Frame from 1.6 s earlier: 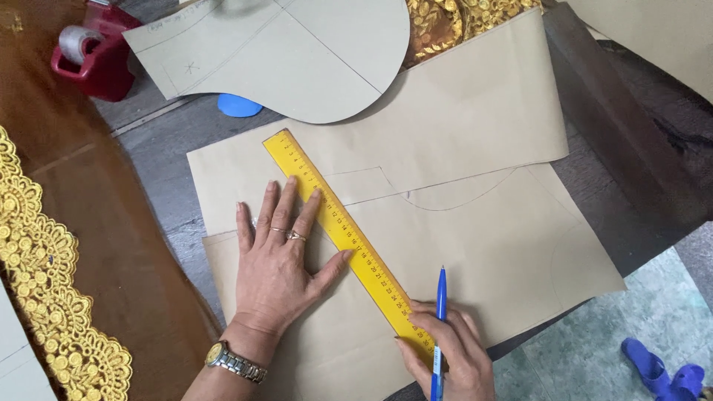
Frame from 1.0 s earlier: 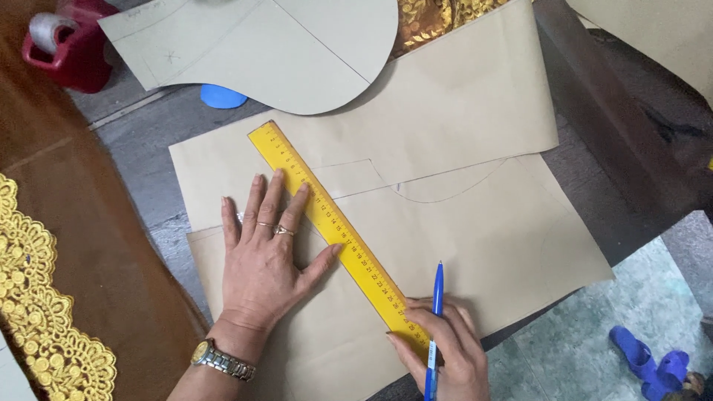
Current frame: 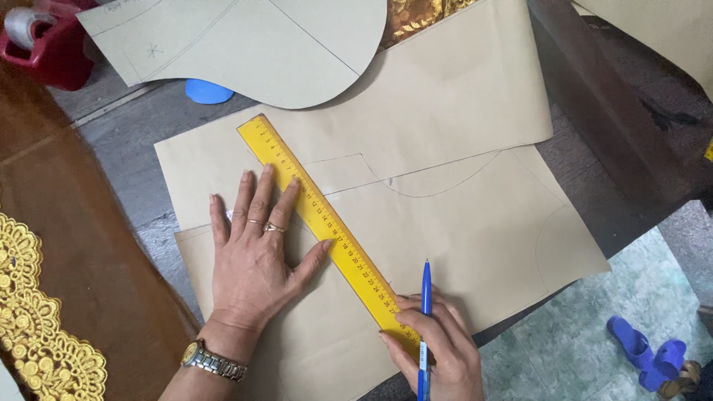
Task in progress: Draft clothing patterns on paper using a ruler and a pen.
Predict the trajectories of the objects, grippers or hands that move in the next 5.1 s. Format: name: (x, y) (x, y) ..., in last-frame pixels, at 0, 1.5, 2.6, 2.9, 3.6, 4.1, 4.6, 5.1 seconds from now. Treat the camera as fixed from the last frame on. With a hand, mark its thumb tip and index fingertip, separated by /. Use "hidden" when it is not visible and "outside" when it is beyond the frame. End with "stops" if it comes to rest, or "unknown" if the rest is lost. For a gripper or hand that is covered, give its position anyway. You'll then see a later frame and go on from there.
long yellow ruler: (338, 241) (337, 239) (357, 240) (349, 234) (338, 228) stops
blue ballpoint pen: (424, 329) (425, 322) (451, 309) (442, 298) (432, 290) (434, 298) stops
left hand: (330, 244)/(295, 181) (328, 242)/(292, 179) (335, 249)/(304, 181) (334, 245)/(301, 177) (333, 235)/(293, 169) stops
right hand: (383, 332)/(399, 316) (381, 332)/(399, 317) (440, 320)/(434, 331) (427, 318)/(419, 323) (407, 315)/(406, 304) (408, 300)/(399, 301) (408, 302)/(399, 302) (390, 335)/(397, 318)

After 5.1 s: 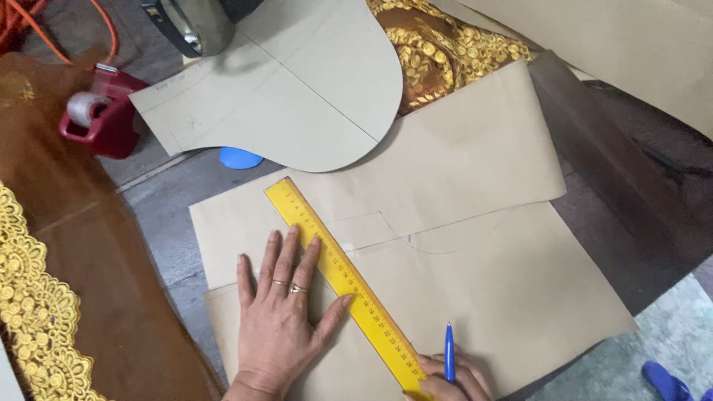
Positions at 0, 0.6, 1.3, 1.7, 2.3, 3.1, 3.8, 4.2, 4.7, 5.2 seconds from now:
long yellow ruler: (352, 294) (357, 302) (357, 299) (359, 301) (359, 301) (370, 320) (352, 291) (371, 280) outside outside
blue ballpoint pen: (450, 361) (446, 379) (447, 377) (460, 357) (354, 228) (480, 398) (449, 390) (471, 374) (440, 396) (440, 378)
left hand: (349, 297)/(315, 237) (353, 302)/(315, 239) (356, 303)/(315, 238) (357, 305)/(315, 240) (371, 310)/(317, 235) (370, 312)/(315, 238) outside outside outside outside
right hand: (408, 400)/(415, 383) (401, 391)/(422, 383) (401, 393)/(423, 382) (423, 369)/(421, 346) (321, 223)/(315, 214) (433, 387)/(421, 367) outside/(431, 357) (460, 368)/(445, 341) outside/(395, 381) outside/(396, 368)

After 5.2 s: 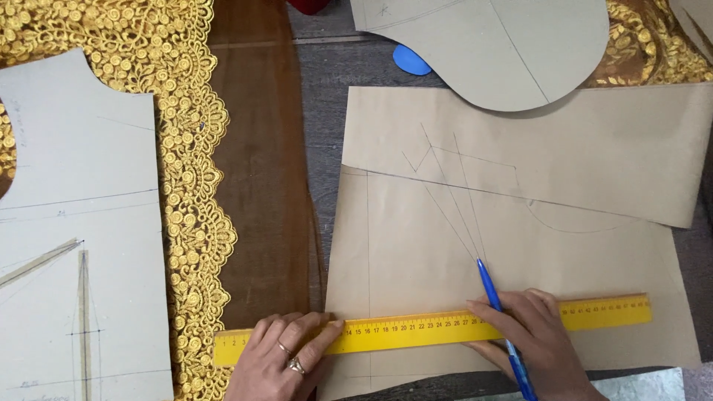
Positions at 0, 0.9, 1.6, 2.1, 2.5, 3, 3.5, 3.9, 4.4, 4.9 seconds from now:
long yellow ruler: (437, 331) (474, 320) (450, 327) (426, 337) (418, 338) (419, 339) (429, 343) (488, 315) (492, 308) (493, 309)
blue ballpoint pen: (505, 330) (559, 292) (515, 275) (435, 270) (428, 273) (427, 275) (483, 288) (558, 294) (559, 300) (565, 311)
left hand: (325, 351)/(337, 319) (365, 350)/(378, 322) (393, 350)/(399, 318) (395, 359)/(394, 326) (392, 360)/(389, 330) (390, 361)/(389, 331) (398, 362)/(391, 332) (417, 344)/(397, 329) (396, 325)/(390, 310) (398, 326)/(390, 302)
right hand: (474, 350)/(469, 304) (531, 329)/(525, 286) (497, 289)/(479, 280) (393, 288)/(390, 281) (388, 291)/(387, 286) (386, 294)/(384, 287) (455, 289)/(434, 287) (528, 331)/(520, 292) (528, 330)/(525, 292) (526, 329)/(533, 299)

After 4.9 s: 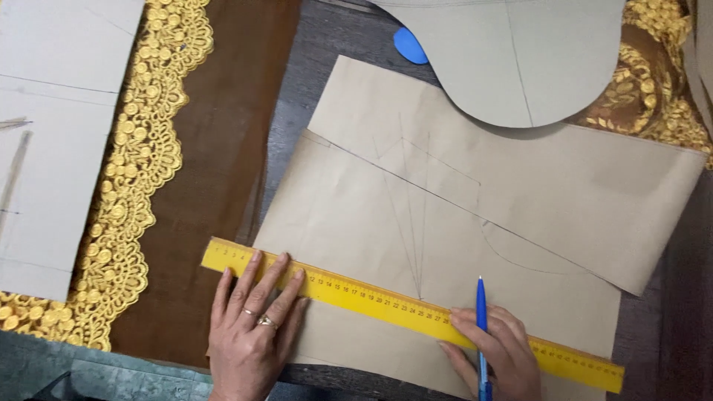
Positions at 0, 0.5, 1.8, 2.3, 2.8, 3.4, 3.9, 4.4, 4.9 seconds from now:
long yellow ruler: (408, 314) (410, 312) (414, 315) (412, 313) (412, 313) (410, 313) (408, 316) (390, 321) (366, 325)
blue ballpoint pen: (482, 340) (482, 342) (486, 336) (485, 336) (484, 338) (483, 337) (483, 343) (427, 311) (290, 256)
left hand: (304, 300)/(301, 272) (303, 297)/(301, 271) (303, 297)/(297, 269) (304, 296)/(298, 269) (304, 295)/(300, 269) (304, 294)/(301, 269) (312, 301)/(300, 274) (342, 379)/(329, 295) (348, 392)/(329, 304)
right hand: (441, 349)/(454, 318) (440, 350)/(453, 319) (449, 354)/(455, 316) (447, 352)/(454, 318) (445, 351)/(455, 320) (443, 349)/(454, 320) (442, 351)/(452, 326) (387, 299)/(370, 275) (255, 266)/(250, 262)

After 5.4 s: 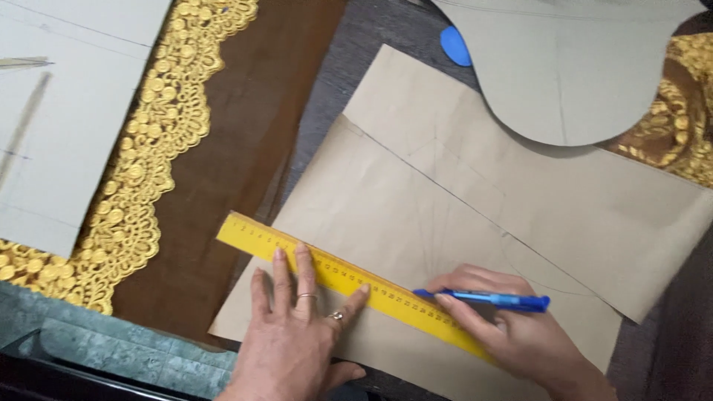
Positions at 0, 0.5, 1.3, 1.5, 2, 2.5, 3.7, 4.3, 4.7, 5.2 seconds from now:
long yellow ruler: (412, 312) (425, 315) (389, 301) (359, 276) (57, 285) (266, 274) (287, 267) stops
blue ballpoint pen: (482, 297) (517, 309) (458, 309) (446, 303) (431, 292) (373, 234) (390, 234) (383, 236) stops
left hand: (364, 372)/(367, 287) (367, 365)/(373, 285) (345, 317)/(329, 299) (338, 319)/(330, 315) (81, 284)/(123, 266) (268, 311)/(241, 269) (279, 310)/(263, 269) stops
right hand: (438, 296)/(425, 297) (470, 304)/(459, 310) (442, 342)/(433, 303) (444, 337)/(424, 293) (396, 279)/(375, 268) (328, 235)/(316, 219) (338, 235)/(335, 231) (330, 239)/(330, 235) (325, 242)/(325, 235) (325, 242)/(325, 236)

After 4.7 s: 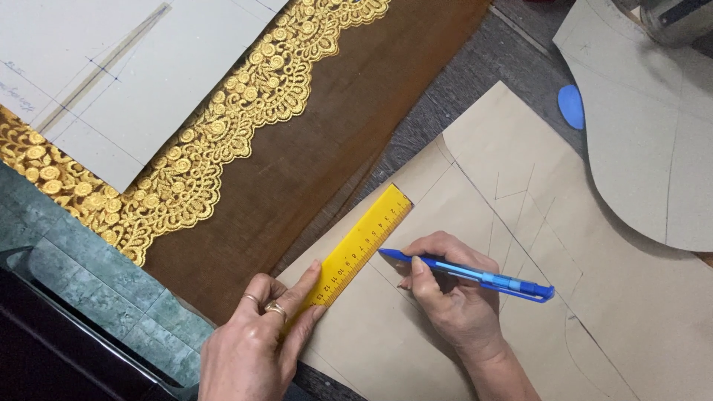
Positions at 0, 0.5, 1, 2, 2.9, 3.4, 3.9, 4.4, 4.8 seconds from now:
long yellow ruler: (340, 268) (340, 268) (339, 269) (339, 269) (250, 230) (390, 334) (307, 201) (412, 269) (412, 266)
blue ballpoint pen: (467, 273) (466, 274) (469, 274) (446, 288) (525, 334) (478, 391) (575, 384) (519, 353) (513, 355)
left hand: (319, 313)/(314, 264) (319, 313)/(315, 265) (319, 314)/(315, 264) (320, 313)/(317, 265) (248, 233)/(239, 188) (337, 290)/(322, 280) (341, 224)/(322, 189) (374, 332)/(379, 276) (370, 323)/(379, 275)
right hand: (406, 260)/(401, 251) (404, 259)/(400, 252) (408, 260)/(402, 255) (386, 285)/(382, 278) (476, 292)/(454, 271) (440, 399)/(450, 359) (528, 343)/(524, 296) (479, 316)/(466, 298) (471, 318)/(461, 303)

